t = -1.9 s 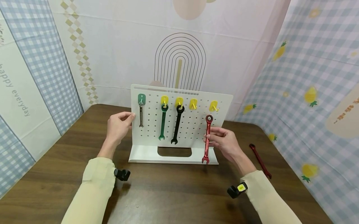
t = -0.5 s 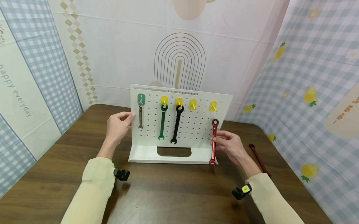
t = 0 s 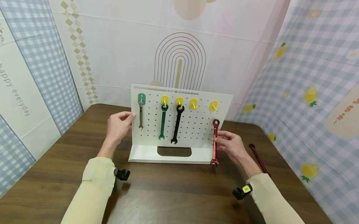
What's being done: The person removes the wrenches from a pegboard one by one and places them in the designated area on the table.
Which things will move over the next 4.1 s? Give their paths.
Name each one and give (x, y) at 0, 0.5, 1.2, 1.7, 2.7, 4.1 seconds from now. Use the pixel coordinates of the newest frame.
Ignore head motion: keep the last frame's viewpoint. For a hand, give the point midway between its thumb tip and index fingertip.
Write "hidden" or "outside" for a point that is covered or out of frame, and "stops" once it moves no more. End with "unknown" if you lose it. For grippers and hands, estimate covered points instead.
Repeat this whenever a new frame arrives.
red combination wrench: (215, 143) (217, 144) (220, 144) (222, 146) (226, 148) (228, 150)
right hand: (215, 136) (217, 137) (220, 138) (222, 138) (225, 140) (228, 141)

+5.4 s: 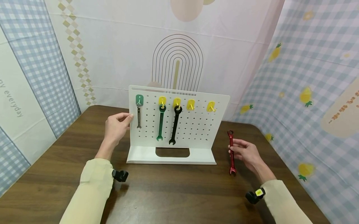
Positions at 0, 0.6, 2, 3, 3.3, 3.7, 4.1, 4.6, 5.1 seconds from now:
red combination wrench: (232, 152) (233, 154) (240, 156) (244, 158) (245, 158) (247, 159) (249, 159) (251, 160) (252, 162)
right hand: (231, 143) (232, 143) (238, 145) (242, 148) (244, 149) (245, 148) (247, 149) (249, 151) (250, 152)

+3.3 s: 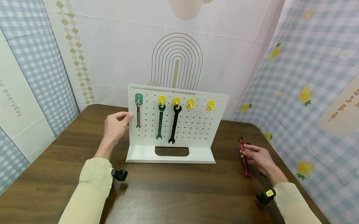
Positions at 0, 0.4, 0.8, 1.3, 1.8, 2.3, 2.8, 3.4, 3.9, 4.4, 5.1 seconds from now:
red combination wrench: (244, 157) (246, 158) (248, 158) (250, 160) stops
right hand: (243, 148) (244, 147) (246, 149) (248, 150) (249, 151) (249, 152) (249, 153) (249, 153) (252, 152) (255, 146) (242, 139)

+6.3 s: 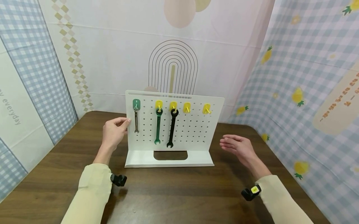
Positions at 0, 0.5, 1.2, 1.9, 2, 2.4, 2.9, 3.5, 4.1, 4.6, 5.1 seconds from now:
right hand: (225, 137) (220, 136) (216, 135) (210, 134) (210, 134) (207, 135) (204, 135) (200, 135) (195, 134) (192, 134) (189, 133)

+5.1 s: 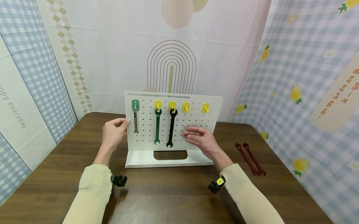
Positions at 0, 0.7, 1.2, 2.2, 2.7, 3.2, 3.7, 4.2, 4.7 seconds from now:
right hand: (188, 132) (185, 133) (183, 131) (179, 130) (176, 129) (175, 130) (175, 131) stops

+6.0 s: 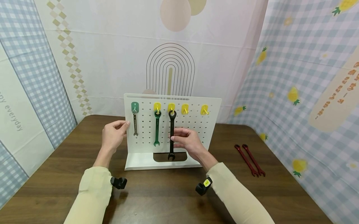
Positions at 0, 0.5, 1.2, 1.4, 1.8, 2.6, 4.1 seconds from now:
black combination wrench: (172, 135) (172, 135) (173, 134) (173, 135) (175, 136) (181, 141) (190, 146)
right hand: (172, 135) (172, 135) (173, 134) (174, 135) (175, 135) (180, 140) (189, 143)

